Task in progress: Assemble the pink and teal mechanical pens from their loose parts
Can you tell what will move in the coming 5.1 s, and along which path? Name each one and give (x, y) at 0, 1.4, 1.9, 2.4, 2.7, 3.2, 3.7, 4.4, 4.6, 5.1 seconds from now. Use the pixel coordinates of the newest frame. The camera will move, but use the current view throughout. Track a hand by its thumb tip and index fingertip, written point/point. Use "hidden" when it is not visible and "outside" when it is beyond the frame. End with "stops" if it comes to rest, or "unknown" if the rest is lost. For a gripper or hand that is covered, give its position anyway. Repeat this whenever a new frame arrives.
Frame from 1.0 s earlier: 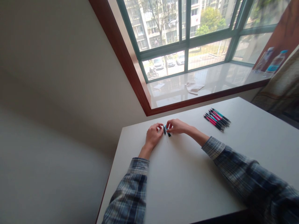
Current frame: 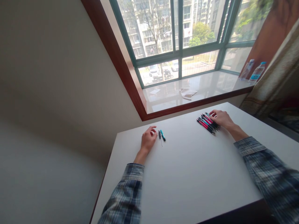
teal mechanical pen: (211, 118) (173, 137) (170, 135) (170, 135) (170, 135) (170, 134) (171, 133) (174, 124) (171, 128) (168, 130)
black pen grip section: hidden hidden hidden hidden hidden hidden hidden (168, 124) (165, 129) (160, 129)
small silver pen tip: hidden hidden hidden hidden hidden hidden hidden (163, 124) (160, 129) (155, 129)
left hand: (156, 133)/(157, 128) (157, 140)/(158, 127) (157, 137)/(157, 125) (158, 137)/(158, 126) (158, 137)/(158, 126) (159, 138)/(158, 126) (157, 136)/(157, 126) (156, 130)/(157, 130) (159, 132)/(159, 130) (155, 130)/(156, 130)
right hand: (210, 117)/(209, 115) (172, 139)/(166, 138) (171, 137)/(164, 134) (171, 137)/(165, 134) (171, 136)/(164, 133) (171, 136)/(164, 133) (170, 135)/(166, 133) (173, 122)/(173, 123) (172, 126)/(169, 126) (170, 128)/(167, 129)

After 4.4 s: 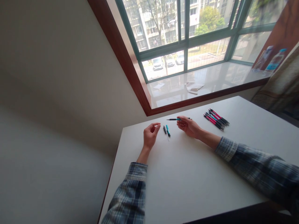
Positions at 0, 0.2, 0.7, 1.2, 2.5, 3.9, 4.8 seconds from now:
teal mechanical pen: (180, 119) (176, 123) (173, 125) (170, 130) (173, 132) (178, 129) (178, 129)
black pen grip section: (173, 119) (169, 124) (164, 125) (162, 126) (167, 130) (171, 124) (172, 122)
small silver pen tip: (168, 119) (164, 124) (160, 125) (158, 124) (164, 128) (165, 142) (168, 145)
left hand: (161, 125)/(161, 125) (163, 127)/(163, 125) (160, 125)/(160, 125) (159, 124)/(160, 123) (165, 127)/(164, 128) (164, 142)/(164, 142) (168, 142)/(168, 139)
right hand: (179, 117)/(178, 118) (177, 121)/(174, 121) (175, 124)/(172, 124) (172, 129)/(170, 135) (170, 135)/(171, 132) (173, 128)/(175, 128) (174, 125)/(174, 127)

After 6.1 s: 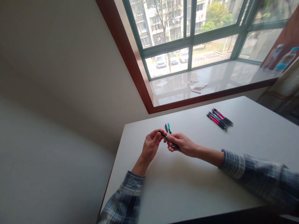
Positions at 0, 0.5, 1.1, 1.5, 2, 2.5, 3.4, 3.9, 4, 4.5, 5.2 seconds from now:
teal mechanical pen: (170, 141) (171, 140) (171, 140) (172, 137) (172, 138) (172, 137) (172, 136) (175, 136) (175, 136) (176, 132) (177, 129)
black pen grip section: (163, 134) (164, 133) (165, 135) (165, 135) (166, 136) (166, 134) (164, 136) (162, 133) (161, 133) (158, 128) (161, 129)
left hand: (161, 133)/(164, 133) (162, 132)/(164, 127) (163, 134)/(163, 133) (165, 134)/(162, 135) (166, 135)/(163, 136) (165, 134)/(165, 132) (161, 131)/(158, 141) (158, 129)/(156, 139) (158, 128)/(156, 138) (153, 127)/(154, 129) (156, 128)/(157, 129)
right hand: (167, 135)/(165, 142) (168, 136)/(168, 142) (167, 135)/(166, 143) (166, 138)/(168, 140) (167, 140)/(171, 139) (167, 138)/(168, 142) (169, 138)/(168, 138) (170, 137)/(170, 140) (170, 136)/(170, 139) (172, 133)/(171, 136) (173, 128)/(174, 134)

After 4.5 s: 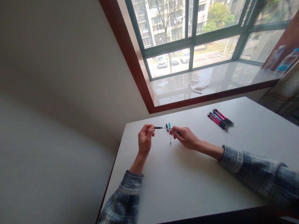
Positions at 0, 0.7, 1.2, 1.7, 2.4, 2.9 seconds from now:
teal mechanical pen: (177, 132) (177, 128) (177, 130) (184, 122) (183, 124) (183, 125)
black pen grip section: (158, 128) (161, 129) (165, 131) (169, 151) (175, 157) (177, 157)
left hand: (153, 126)/(154, 129) (157, 128)/(158, 128) (161, 129)/(162, 130) (170, 146)/(168, 148) (176, 161)/(174, 155) (178, 165)/(178, 160)
right hand: (172, 132)/(171, 136) (173, 127)/(174, 133) (169, 132)/(171, 135) (177, 122)/(178, 126) (176, 125)/(178, 128) (176, 126)/(178, 129)

